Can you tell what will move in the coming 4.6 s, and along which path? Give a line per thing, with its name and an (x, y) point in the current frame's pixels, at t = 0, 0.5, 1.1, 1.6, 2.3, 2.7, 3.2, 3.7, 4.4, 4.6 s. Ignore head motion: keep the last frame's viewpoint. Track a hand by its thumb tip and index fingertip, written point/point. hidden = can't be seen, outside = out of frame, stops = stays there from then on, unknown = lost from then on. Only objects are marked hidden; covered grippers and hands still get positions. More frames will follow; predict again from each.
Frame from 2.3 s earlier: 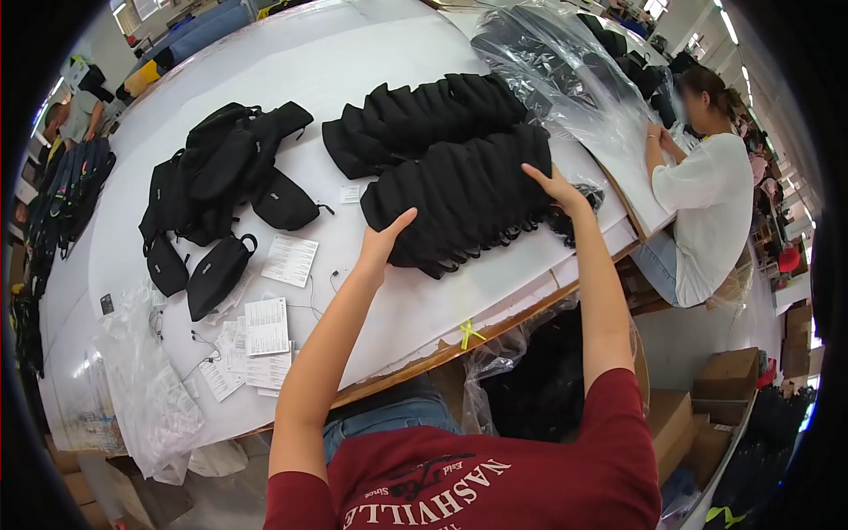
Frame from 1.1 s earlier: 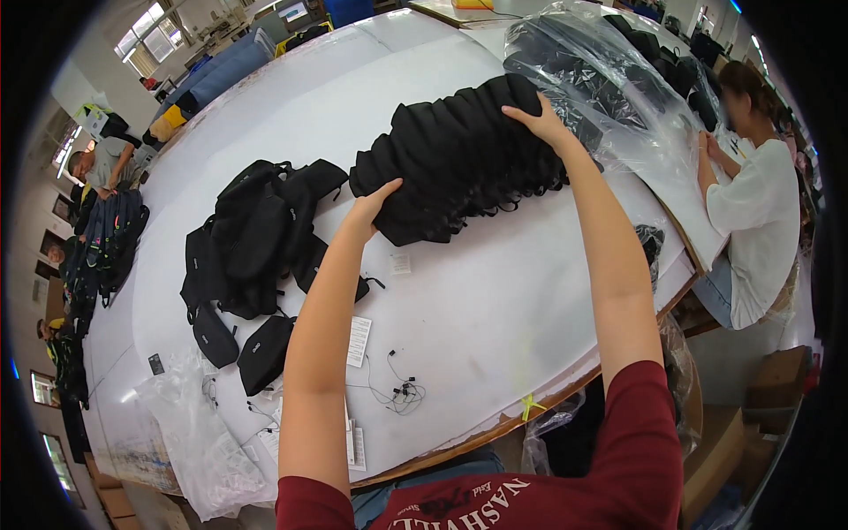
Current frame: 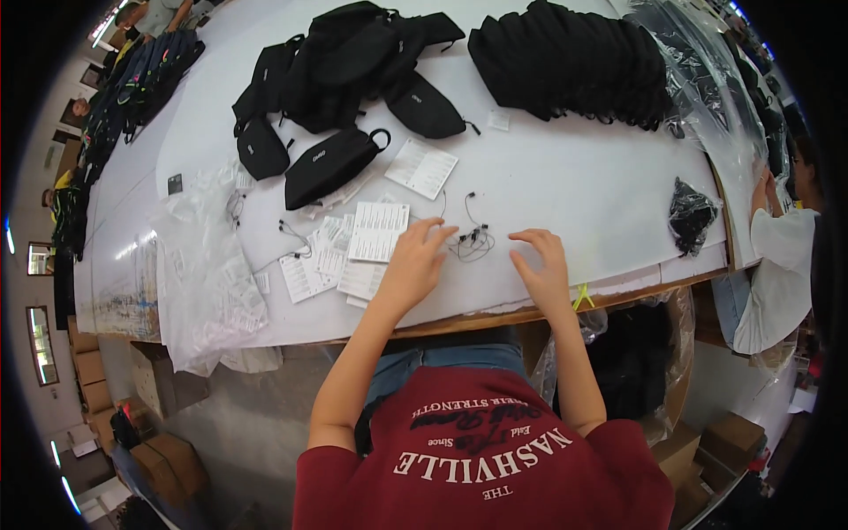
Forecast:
black and white hang tag: (379, 231) (379, 231) (379, 246) (372, 283) (379, 307) (384, 302) (412, 309) (424, 318) (416, 295) (433, 275)
black tag string: hidden hidden (467, 171) (440, 221) (399, 277) (395, 280) (400, 285) (410, 277) (437, 262) (445, 257)
black zippered pouch: (331, 167) (331, 167) (331, 167) (331, 167) (331, 167) (331, 167) (331, 167) (331, 167) (326, 166) (361, 172)
left hand: (444, 264)/(459, 236) (375, 254)/(347, 235) (361, 262)/(354, 247) (366, 269)/(351, 277) (400, 298)/(381, 278) (396, 292)/(386, 292) (394, 288)/(399, 285) (400, 270)/(400, 266) (390, 158)/(387, 144) (400, 182)/(392, 182)
right hand: (518, 254)/(519, 238) (452, 193)/(460, 187) (471, 169)/(468, 177) (443, 224)/(441, 227) (404, 283)/(408, 280) (401, 286)/(406, 281) (410, 293)/(411, 287) (418, 284)/(423, 291) (430, 290)/(429, 295) (444, 265)/(443, 269)

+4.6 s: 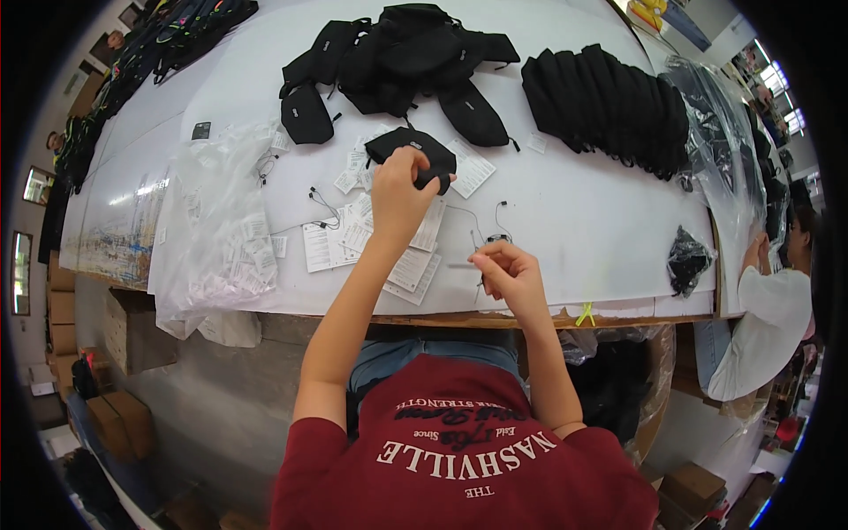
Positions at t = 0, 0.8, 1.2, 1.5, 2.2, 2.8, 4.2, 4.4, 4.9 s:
black and white hang tag: (461, 266) (469, 280) (442, 300) (441, 306) (467, 281) (468, 293) (471, 305) (487, 301) (505, 321)
black tag string: (476, 252) (480, 253) (432, 274) (433, 276) (456, 280) (460, 284) (460, 285) (483, 310) hidden
black zippered pouch: (411, 155) (437, 219) (437, 219) (437, 219) (437, 219) (437, 219) (437, 219) (437, 219) (460, 237)
left hand: (443, 174)/(436, 172) (419, 249)/(424, 248) (422, 254)/(426, 251) (424, 262)/(425, 256) (450, 278)/(449, 281) (450, 293)/(446, 294) (451, 288)/(450, 290) (476, 320)/(469, 315) (455, 272)/(457, 253)
right hand: (475, 259)/(471, 263) (488, 257)/(491, 254) (438, 308)/(443, 295) (441, 301)/(451, 293) (462, 286)/(460, 283) (468, 284)/(465, 281) (467, 285)/(466, 279) (447, 248)/(454, 219) (490, 260)/(491, 254)

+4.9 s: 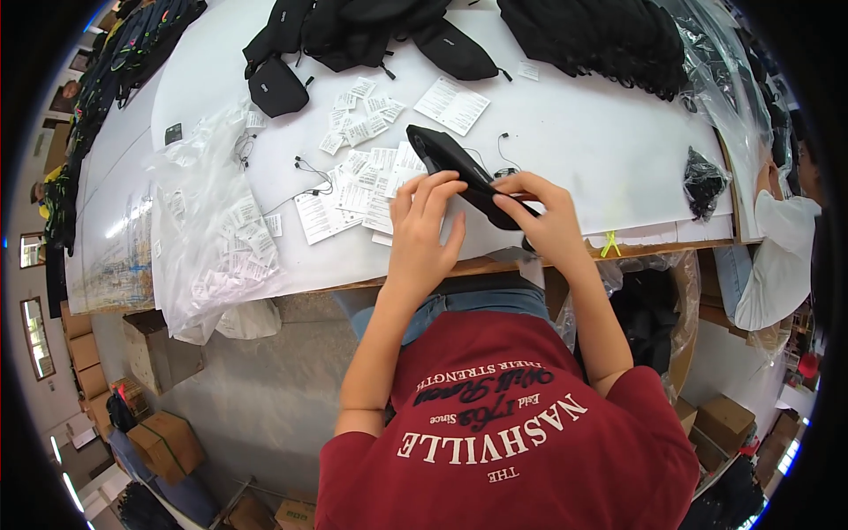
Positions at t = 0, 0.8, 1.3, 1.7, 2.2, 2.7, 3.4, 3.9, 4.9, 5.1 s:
black and white hang tag: (529, 262) (534, 287) (531, 273) (538, 301) (541, 266) (542, 258) (607, 188) (528, 190) hidden hidden
black zippered pouch: (466, 176) (495, 220) (486, 218) (480, 225) (486, 208) (464, 220) (429, 246) (468, 289) (455, 272) (448, 268)
small white desiccant packet: hidden hidden hidden hidden hidden hidden hidden hidden (368, 174) (349, 163)
left hand: (466, 216)/(465, 194) (464, 249)/(484, 230) (452, 246)/(471, 226) (448, 251)/(465, 235) (427, 246)/(445, 222) (409, 244)/(415, 238) (387, 285)/(385, 280) (432, 327)/(422, 323) (397, 192)/(384, 178) (361, 167)/(346, 153)
right hand: (503, 198)/(503, 192) (534, 235)/(538, 225) (527, 227)/(526, 217) (517, 237)/(522, 228) (538, 195)/(540, 187) (562, 230)/(532, 193) (596, 198)/(595, 191) (537, 185)/(527, 206) (487, 304)/(484, 286) (480, 297)/(479, 277)

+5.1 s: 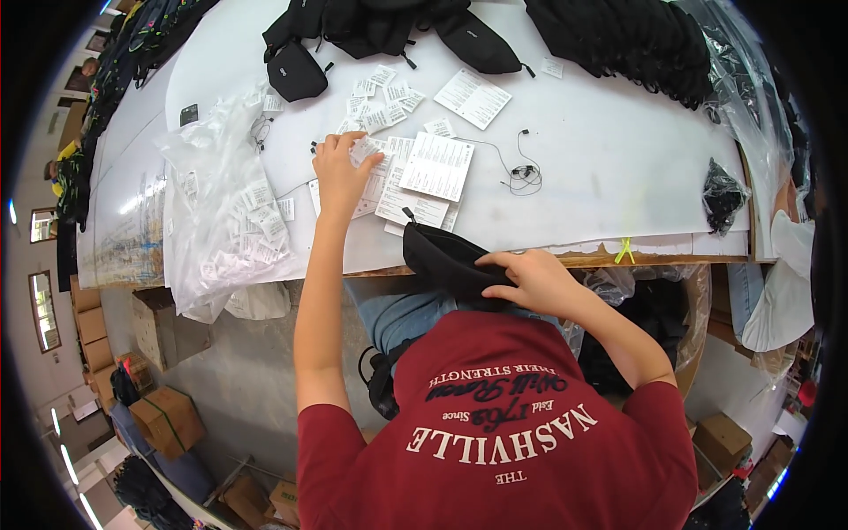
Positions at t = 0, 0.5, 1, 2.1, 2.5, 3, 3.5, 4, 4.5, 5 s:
black zippered pouch: (458, 262) (465, 235) (466, 217) (405, 214) (404, 221) (472, 253) (429, 196) (445, 214) (454, 239) (457, 244)
left hand: (377, 154)/(362, 140) (442, 246)/(437, 225) (425, 211)/(430, 197) (392, 221)/(384, 196) (392, 226)/(386, 194) (479, 253)/(476, 224) (406, 179)/(428, 171) (446, 211)/(441, 184) (461, 239)/(453, 209) (462, 241)/(455, 212)
right hand: (488, 293)/(489, 273) (503, 265)/(507, 257) (506, 234)/(505, 226) (476, 234)/(467, 219) (504, 234)/(498, 224) (518, 184)/(525, 173) (480, 277)/(481, 265) (495, 245)/(481, 198) (489, 184)/(476, 152) (489, 213)/(469, 192)

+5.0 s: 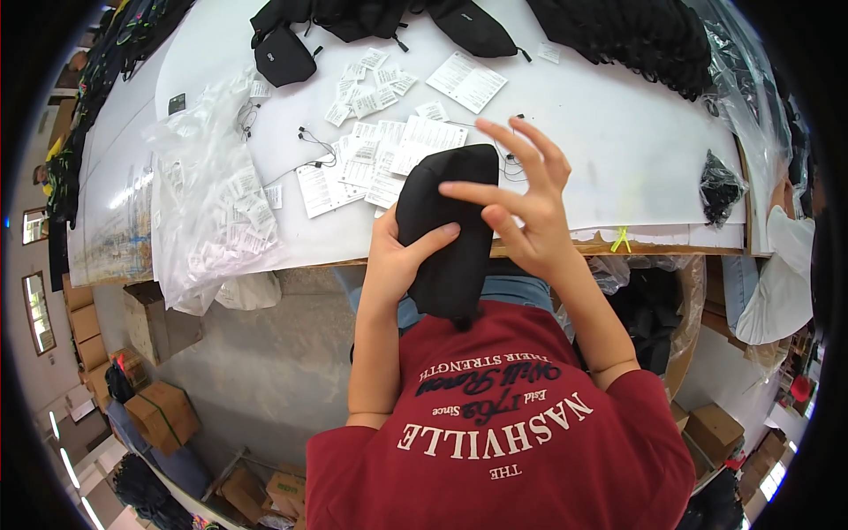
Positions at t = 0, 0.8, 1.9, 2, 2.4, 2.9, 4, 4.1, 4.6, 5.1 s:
black zippered pouch: (448, 232) (436, 224) (457, 239) (467, 240) (595, 120) stops
black and white hang tag: (427, 139) (427, 139) (427, 139) (427, 139) (427, 139) (417, 154) (426, 217) (430, 214) (433, 217) (424, 251)
left hand: (453, 228)/(446, 199) (443, 221)/(435, 193) (395, 254)/(390, 221) (405, 255)/(409, 219) (400, 173)/(367, 157) (416, 171)/(377, 164) (453, 223)/(437, 197) (449, 222)/(441, 203) (448, 220)/(436, 205) (440, 228)/(446, 230)
right hand: (483, 200)/(461, 178) (518, 174)/(490, 147) (520, 248)/(511, 220) (530, 248)/(526, 224) (593, 169)/(597, 144) (508, 172)/(513, 169) (464, 217)/(471, 210) (462, 217)/(472, 206) (465, 213)/(470, 201) (469, 226)/(472, 219)

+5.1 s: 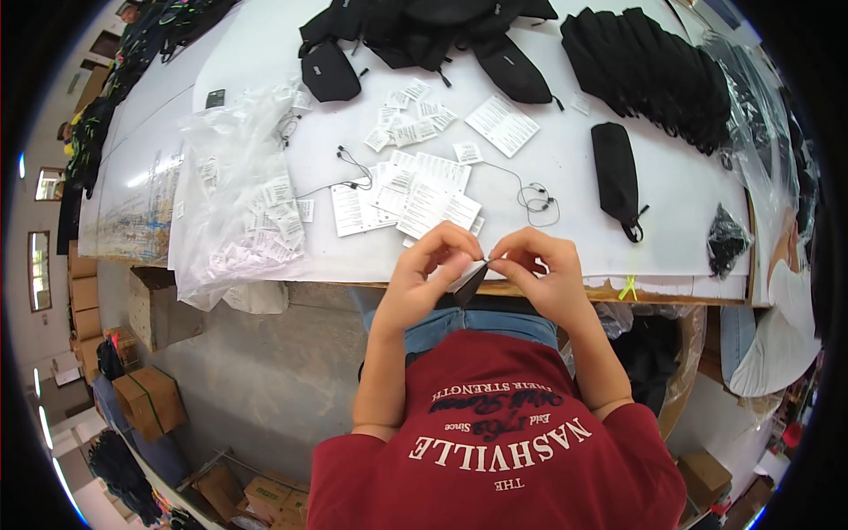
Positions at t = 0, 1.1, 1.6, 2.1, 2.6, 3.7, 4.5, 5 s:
black and white hang tag: (466, 282) (476, 248) (479, 255) (489, 281) (509, 245) (482, 258) (491, 256) (479, 295)
black tag string: (486, 261) (476, 233) (474, 235) (485, 254) (469, 259) (476, 280) (472, 299) hidden
black zippered pouch: hidden hidden (429, 181) (442, 179) (430, 202) (430, 202) (430, 202) (414, 197)
black zippered pouch: (444, 9) (438, 18) (465, 133) stops
left hand: (468, 263)/(473, 264) (395, 46)/(385, 28) (396, 151)/(421, 133) (468, 216)/(494, 203) (444, 262)/(445, 245) (464, 280)/(463, 273) (470, 297)/(467, 290) (489, 332)/(488, 321)
right hand: (493, 263)/(497, 257) (483, 234)/(483, 244) (480, 237)/(478, 248) (495, 270)/(491, 275) (491, 262)/(493, 261) (487, 283)/(488, 272) (481, 307)/(487, 291) (433, 242)/(440, 222)

